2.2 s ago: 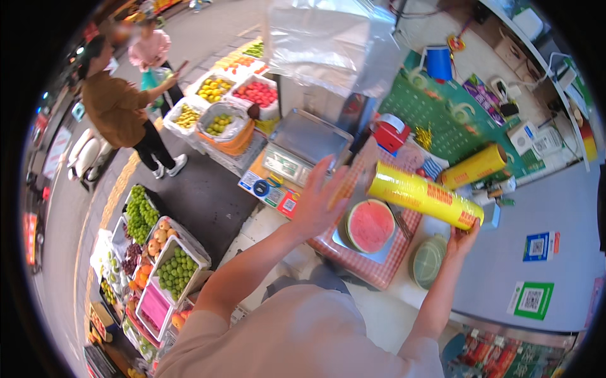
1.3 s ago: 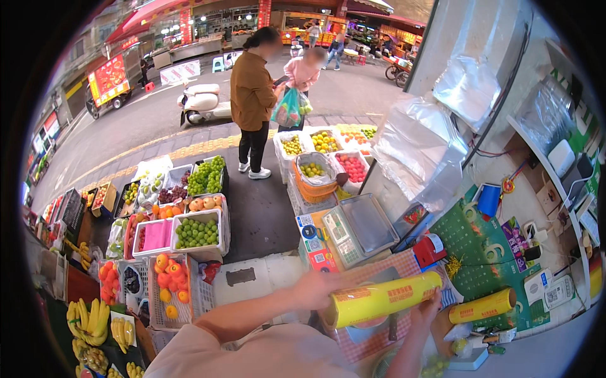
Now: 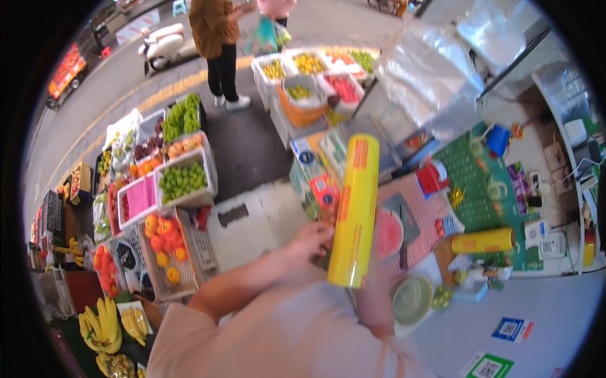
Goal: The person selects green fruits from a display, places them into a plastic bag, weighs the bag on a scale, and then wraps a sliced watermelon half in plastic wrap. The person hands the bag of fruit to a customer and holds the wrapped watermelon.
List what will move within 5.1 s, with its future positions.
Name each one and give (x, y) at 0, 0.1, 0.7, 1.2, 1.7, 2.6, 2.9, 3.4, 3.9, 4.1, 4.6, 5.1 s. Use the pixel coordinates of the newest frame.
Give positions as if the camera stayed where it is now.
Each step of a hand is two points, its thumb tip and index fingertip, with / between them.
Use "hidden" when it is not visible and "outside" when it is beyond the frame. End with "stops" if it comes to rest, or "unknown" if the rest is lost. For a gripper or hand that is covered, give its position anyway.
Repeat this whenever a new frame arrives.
yellow roll of plastic wrap: (354, 211) (357, 212) (350, 221) (352, 218) (354, 220) (359, 222) (362, 225) (349, 232) (369, 235) (378, 233) (403, 259) (411, 261)
left hand: (332, 229)/(334, 235) (335, 229)/(337, 237) (328, 179)/(329, 186) (324, 200)/(327, 211) (322, 183)/(326, 197) (322, 242)/(319, 257) (312, 241)/(309, 260) (323, 162)/(326, 171) (331, 195)/(338, 205) (324, 175)/(329, 185) (344, 186)/(345, 198) (376, 165)/(373, 178)
right hand: (387, 204)/(351, 194) (387, 207)/(354, 198) (372, 208)/(341, 204) (369, 209)/(350, 205) (371, 210)/(353, 207) (383, 212)/(358, 203) (386, 216)/(361, 206) (372, 219)/(348, 213) (387, 225)/(361, 217) (397, 232)/(371, 223) (413, 260)/(396, 239) (433, 269)/(418, 249)

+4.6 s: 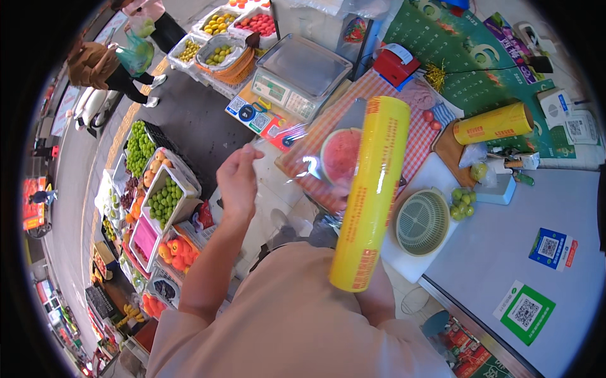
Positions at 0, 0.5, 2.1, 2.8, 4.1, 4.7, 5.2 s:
yellow roll of plastic wrap: (371, 194) (398, 181) (383, 156) (360, 155) (486, 148) stops
watermelon half: (344, 157) (344, 157) (324, 162) (339, 180) (249, 190) (145, 167) (157, 137)
left hand: (247, 146)/(260, 156) (288, 91)/(295, 107) (300, 124)/(334, 139) (304, 137)/(340, 142) (205, 181)/(240, 157) (133, 183)/(148, 160) (109, 142)/(113, 128)
right hand: (391, 186)/(354, 170) (429, 183)/(401, 163) (391, 161)/(393, 149) (351, 153)/(363, 144) (379, 140)/(409, 118) (177, 143)/(181, 130) (191, 93)/(179, 107)

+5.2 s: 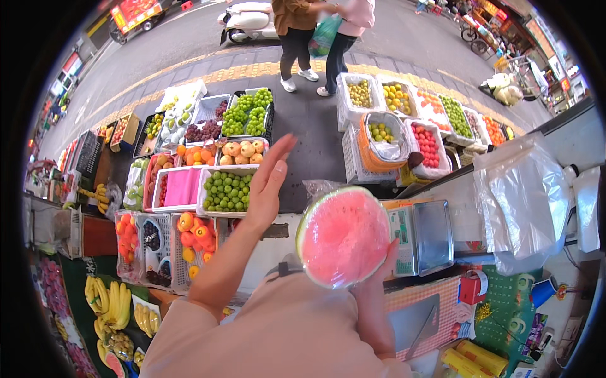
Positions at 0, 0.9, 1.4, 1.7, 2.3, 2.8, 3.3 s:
watermelon half: (344, 237) (369, 163) (385, 129) (423, 182) (408, 326) (406, 335) (432, 317)
left hand: (297, 172)/(306, 152) (337, 142)/(354, 138) (350, 126)/(364, 121) (383, 152)/(395, 154) (430, 200)/(426, 199) (488, 179)/(484, 176) (478, 172)/(479, 171)
right hand: (399, 239)/(370, 218) (422, 165)/(412, 149) (425, 177)/(412, 154) (443, 219)/(432, 193) (409, 347)/(411, 337) (404, 356)/(405, 354) (453, 278)/(465, 284)

